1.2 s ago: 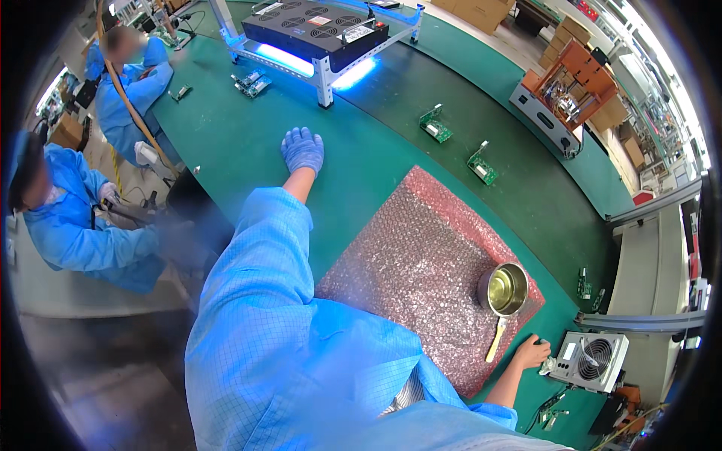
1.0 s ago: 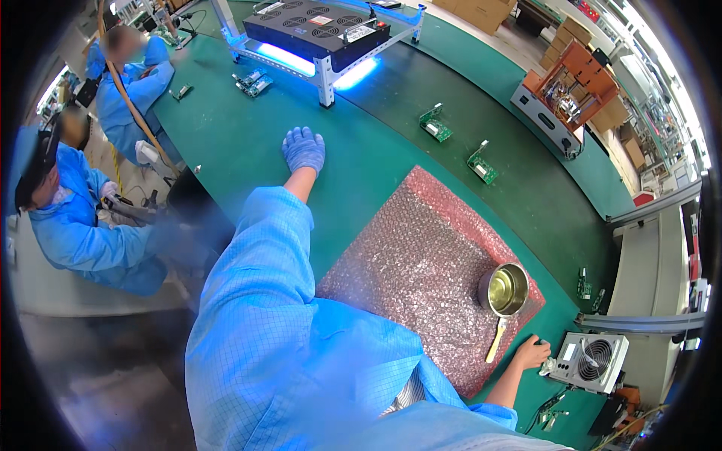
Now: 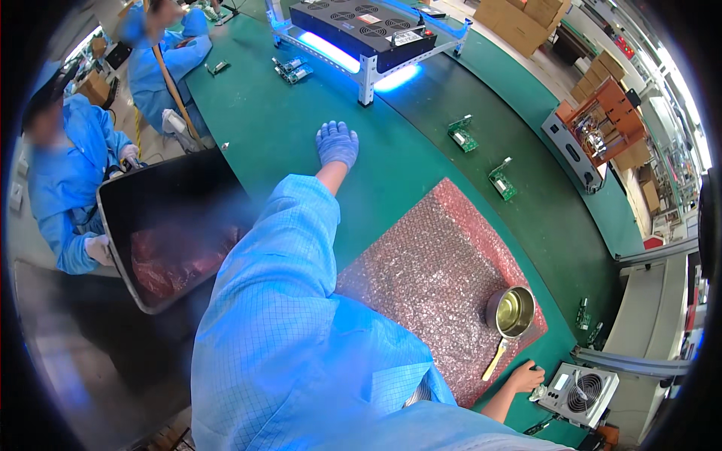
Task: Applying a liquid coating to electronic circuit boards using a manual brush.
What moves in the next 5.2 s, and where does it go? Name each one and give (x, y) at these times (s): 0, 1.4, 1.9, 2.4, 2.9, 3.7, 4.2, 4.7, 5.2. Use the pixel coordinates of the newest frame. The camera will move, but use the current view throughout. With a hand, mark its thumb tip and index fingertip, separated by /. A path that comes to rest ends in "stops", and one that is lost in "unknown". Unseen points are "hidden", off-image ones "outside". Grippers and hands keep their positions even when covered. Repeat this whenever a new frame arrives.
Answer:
green circuit board with metal bracket: (463, 138) (463, 152) (413, 145) (380, 171) (388, 194) stops
left hand: (352, 132)/(340, 122) (453, 140)/(446, 136) (413, 145)/(400, 146) (380, 158)/(371, 161) (253, 166)/(244, 160) (227, 223)/(214, 211) (230, 227)/(225, 223) (252, 206)/(260, 210) (240, 234)/(254, 237)
right hand: (534, 364)/(538, 370) (537, 367)/(540, 374) (550, 362)/(553, 364) (539, 386)/(542, 388) (513, 359)/(516, 353) (345, 293)/(341, 271) (290, 253)/(281, 229) (289, 249)/(278, 227) (288, 242)/(276, 221)

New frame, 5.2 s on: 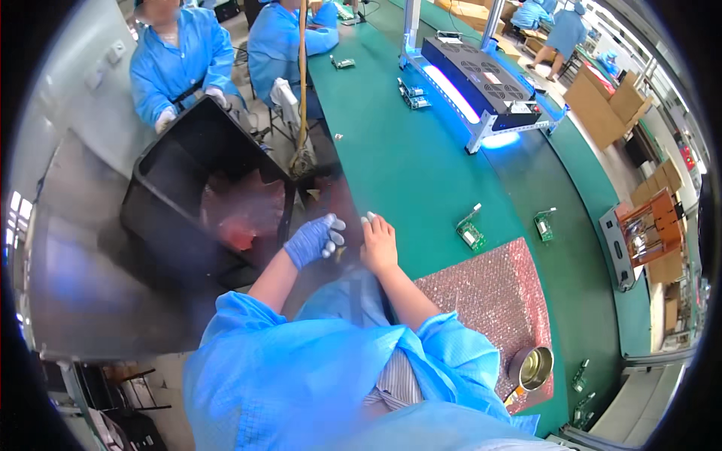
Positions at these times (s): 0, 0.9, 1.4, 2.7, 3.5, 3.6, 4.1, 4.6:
blue anti-static strap with cord: (337, 244) (330, 270) (330, 264) (320, 290) (309, 206) (312, 201) (289, 189) (318, 212)
left hand: (331, 217)/(342, 225) (320, 217)/(332, 219) (313, 219)/(323, 220) (321, 298)/(325, 286) (287, 209)/(299, 199) (287, 205)/(298, 195) (268, 199)/(278, 183) (303, 216)/(307, 205)
right hand: (369, 242)/(367, 219) (337, 289)/(331, 280) (329, 288)/(322, 283) (322, 300)/(309, 278) (333, 218)/(324, 206) (332, 212)/(323, 199) (311, 196)/(303, 185) (331, 220)/(330, 208)

